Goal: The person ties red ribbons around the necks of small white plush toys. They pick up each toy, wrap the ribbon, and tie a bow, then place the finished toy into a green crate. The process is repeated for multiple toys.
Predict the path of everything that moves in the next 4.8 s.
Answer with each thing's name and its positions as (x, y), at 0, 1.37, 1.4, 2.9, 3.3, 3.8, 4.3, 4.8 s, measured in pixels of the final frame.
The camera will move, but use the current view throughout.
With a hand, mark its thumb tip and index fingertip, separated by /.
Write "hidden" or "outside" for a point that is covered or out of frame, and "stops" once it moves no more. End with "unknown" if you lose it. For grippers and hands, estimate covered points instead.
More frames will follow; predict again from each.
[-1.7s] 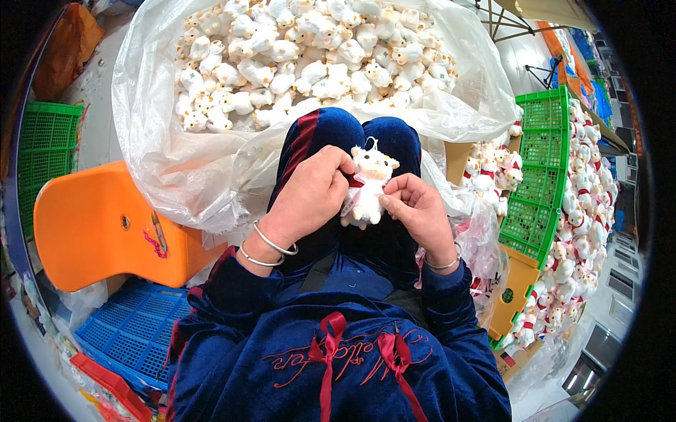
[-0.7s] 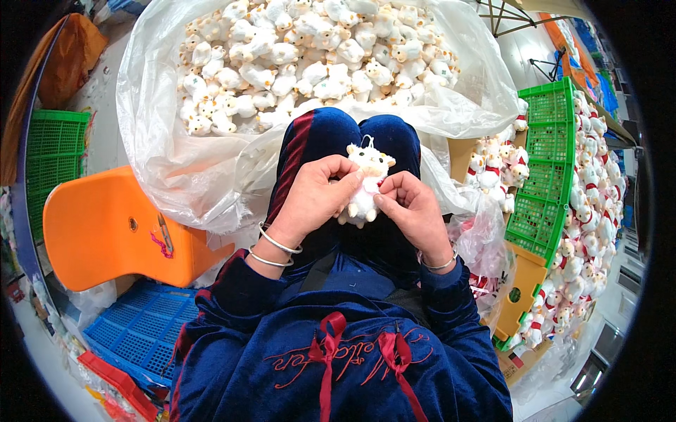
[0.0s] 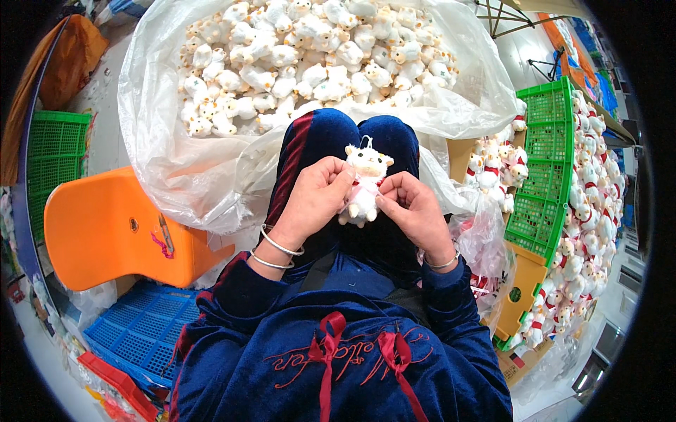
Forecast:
red ribbon with pink ends: (365, 183) (368, 188) (367, 188) (380, 199) (372, 196) (372, 198) (370, 198) (365, 198)
left hand: (353, 170)/(355, 177) (364, 196)/(360, 196) (364, 195)/(360, 196) (374, 199)/(371, 200) (367, 196)/(365, 191) (368, 192)/(370, 202) (368, 201)/(369, 201) (364, 197)/(365, 198)
right hand: (376, 199)/(379, 193) (379, 184)/(379, 192) (379, 184)/(379, 192) (389, 189)/(389, 194) (383, 190)/(381, 196) (380, 192)/(380, 197) (377, 193)/(379, 191) (372, 200)/(373, 191)

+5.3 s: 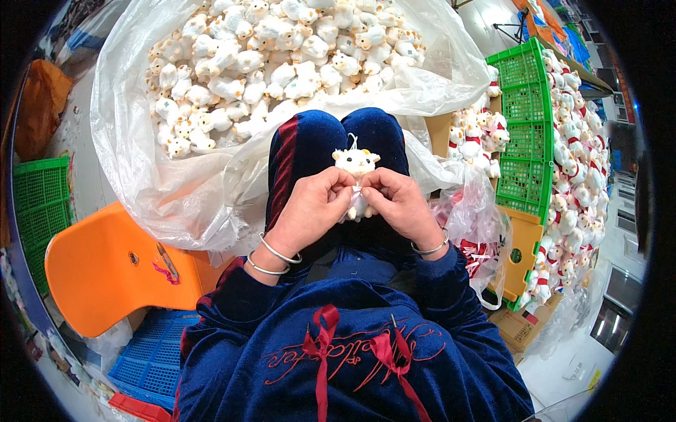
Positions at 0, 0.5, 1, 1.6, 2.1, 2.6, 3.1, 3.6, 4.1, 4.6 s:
left hand: (351, 192)/(351, 188) (355, 192)/(349, 187) (351, 187)/(348, 188) (347, 188)/(343, 189) (346, 183)/(347, 191) (346, 183)/(349, 189) (349, 181)/(349, 189) (344, 182)/(347, 183) (334, 192)/(337, 201) (339, 189)/(329, 197)
right hand: (362, 191)/(360, 190) (362, 188)/(360, 188) (361, 185)/(360, 187) (359, 187)/(360, 189) (374, 176)/(372, 176) (367, 182)/(367, 184) (367, 185)/(368, 187) (367, 184)/(372, 189) (363, 195)/(366, 199) (356, 193)/(361, 196)

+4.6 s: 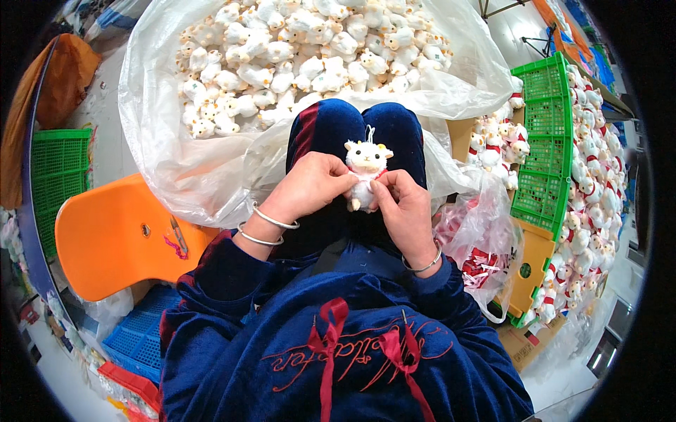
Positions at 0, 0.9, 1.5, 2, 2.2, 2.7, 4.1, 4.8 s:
left hand: (356, 179)/(345, 186) (359, 182)/(361, 188) (369, 186)/(363, 190) (369, 182)/(364, 189) (372, 184)/(364, 190) (355, 192)/(358, 203) (333, 184)/(333, 185) (355, 188)/(350, 183)
right hand: (372, 184)/(377, 187) (381, 174)/(383, 178) (377, 180)/(381, 184) (382, 181)/(380, 184) (381, 183)/(381, 187) (419, 168)/(415, 174) (463, 247)/(469, 246) (523, 234)/(515, 240)

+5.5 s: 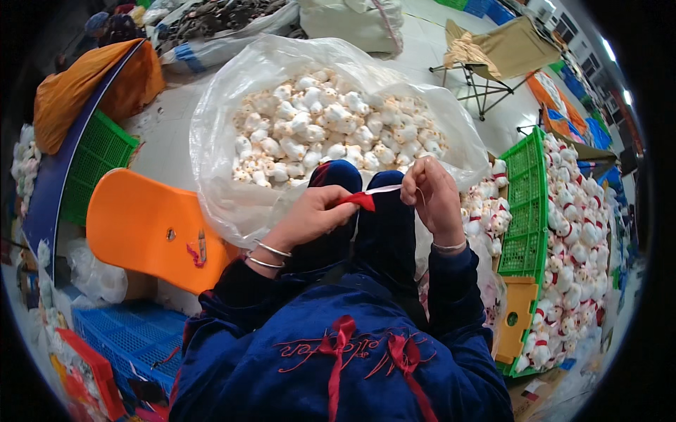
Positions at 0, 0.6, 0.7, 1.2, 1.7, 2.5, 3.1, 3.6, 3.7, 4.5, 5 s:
red ribbon with pink ends: (360, 199) (361, 199) (363, 195) (349, 183) (390, 154) (361, 190) (381, 235) (385, 221) (386, 219) (392, 198) (388, 195)
white plush lamb: hidden hidden hidden hidden (299, 130) (354, 156) (361, 190) (379, 194) (376, 190) (376, 193) (367, 197)
left hand: (359, 208)/(363, 210) (347, 197)/(349, 201) (349, 195)/(350, 198) (344, 184)/(339, 184) (296, 129)/(304, 142) (349, 143)/(353, 142) (359, 169)/(365, 174) (382, 179)/(382, 182) (380, 179)/(376, 178) (358, 198)/(358, 194) (353, 197)/(349, 196)
right hand: (425, 161)/(414, 175) (432, 167)/(422, 170) (402, 179)/(396, 176) (363, 182)/(364, 182) (402, 155)/(395, 160) (366, 166)/(364, 169) (374, 201)/(379, 206) (382, 188)/(376, 190) (386, 186)/(380, 190) (378, 203)/(374, 191) (378, 200)/(381, 196)

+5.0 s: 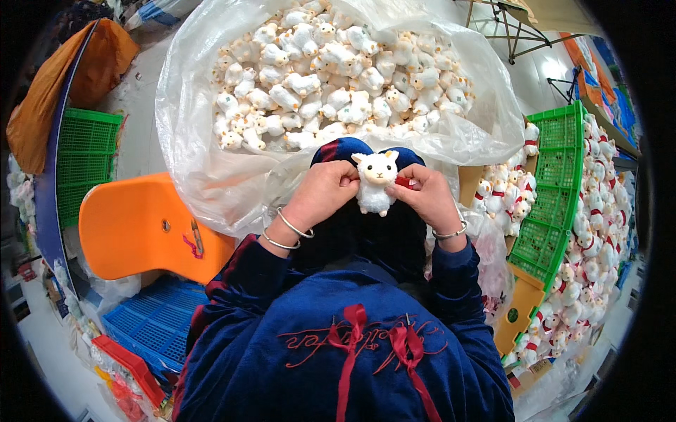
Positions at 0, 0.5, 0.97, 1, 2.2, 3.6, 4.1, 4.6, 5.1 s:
red ribbon with pink ends: (401, 183) (398, 181) (396, 177) (397, 176) (380, 170) (387, 159) (385, 155) (393, 158) (391, 163)
white plush lamb: (375, 183) (374, 181) (373, 177) (373, 177) (382, 174) stops
left hand: (357, 185)/(353, 181) (364, 190)/(351, 182) (370, 187)/(356, 181) (369, 186)/(356, 180) (379, 176)/(368, 172) (389, 162)/(388, 157) stops
right hand: (389, 189)/(393, 180) (386, 187)/(395, 183) (394, 185)/(399, 184) (396, 184)/(401, 182) (392, 174)/(396, 171) (419, 138)/(417, 126) (395, 147)/(395, 148) (412, 147)/(406, 144) (395, 181)/(397, 186)

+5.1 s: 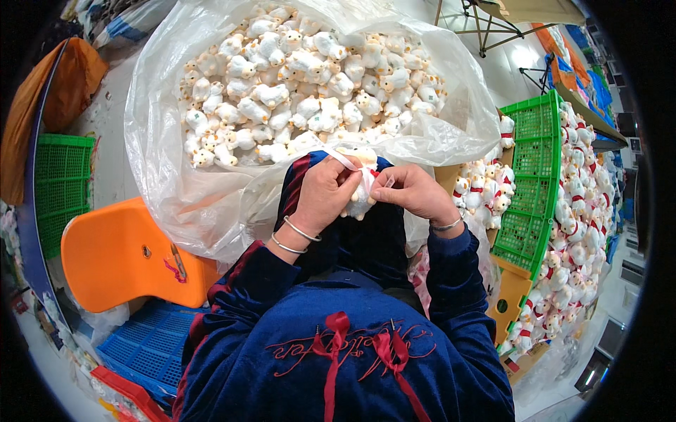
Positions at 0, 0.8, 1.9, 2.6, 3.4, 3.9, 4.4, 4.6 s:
red ribbon with pink ends: (365, 174) (350, 172) (352, 184) (359, 188) (358, 181) (354, 177) (356, 184) (354, 189)
left hand: (359, 175)/(356, 169) (359, 183)/(356, 179) (346, 189)/(344, 190) (355, 192)/(359, 193) (355, 177)/(358, 187) (340, 179)/(342, 158) (350, 180)/(348, 187) (346, 176)/(346, 191)
right hand: (371, 192)/(373, 196) (360, 178)/(362, 174) (371, 183)/(378, 189) (366, 184)/(368, 176) (375, 177)/(373, 175) (364, 191)/(365, 179) (361, 195)/(365, 183) (362, 198)/(370, 188)

